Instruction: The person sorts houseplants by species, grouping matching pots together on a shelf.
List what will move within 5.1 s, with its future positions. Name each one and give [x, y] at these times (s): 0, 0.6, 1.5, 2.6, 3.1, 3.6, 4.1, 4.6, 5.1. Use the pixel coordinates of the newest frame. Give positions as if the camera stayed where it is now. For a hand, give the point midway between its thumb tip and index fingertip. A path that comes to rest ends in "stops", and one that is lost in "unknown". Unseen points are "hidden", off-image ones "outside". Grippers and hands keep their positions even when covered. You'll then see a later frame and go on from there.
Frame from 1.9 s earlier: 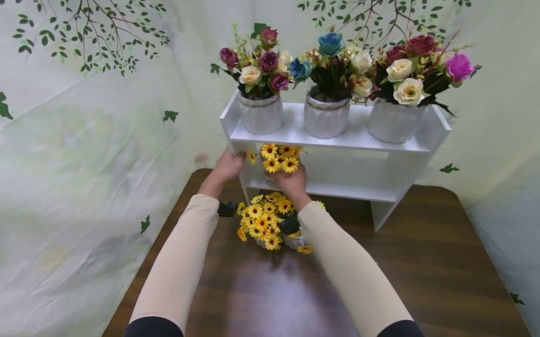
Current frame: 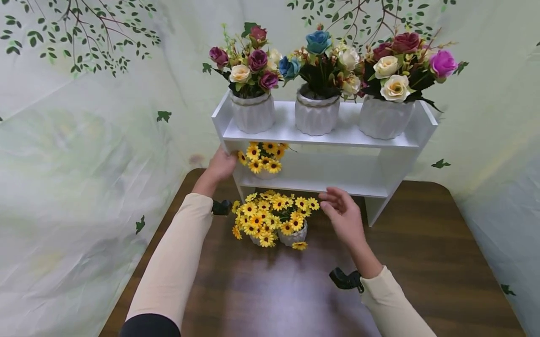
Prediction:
white pot of yellow daisies: [293, 221] [293, 221] [294, 219] [353, 224] [366, 218] [355, 193] [336, 172] [315, 162] [313, 159]
right hand: [316, 196] [309, 242] [286, 227] [337, 234] [350, 227] [339, 201] [323, 181] [304, 172] [307, 163]

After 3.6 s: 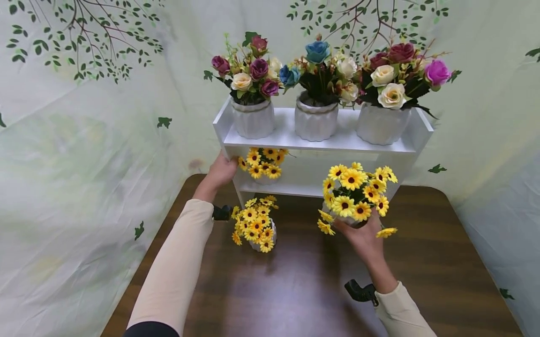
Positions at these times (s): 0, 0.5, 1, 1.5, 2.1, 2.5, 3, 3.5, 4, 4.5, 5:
white pot of yellow daisies: [354, 198] [335, 176] [315, 167] [313, 164] stops
right hand: [338, 206] [322, 185] [304, 177] [306, 168] [302, 166] [302, 167] [303, 203] [280, 234] [263, 240] [255, 234] [256, 233]

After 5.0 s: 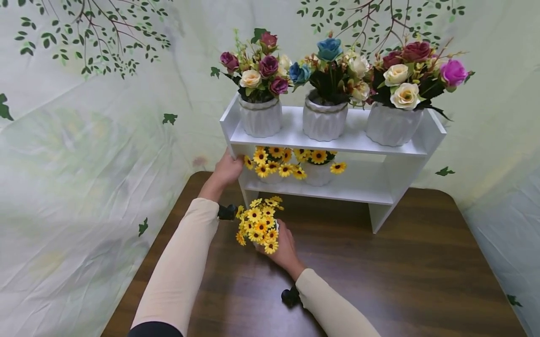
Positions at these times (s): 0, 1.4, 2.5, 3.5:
white pot of yellow daisies: [261, 227] [379, 197] [372, 173] [369, 170]
right hand: [260, 232] [360, 209] [357, 177] [357, 172]

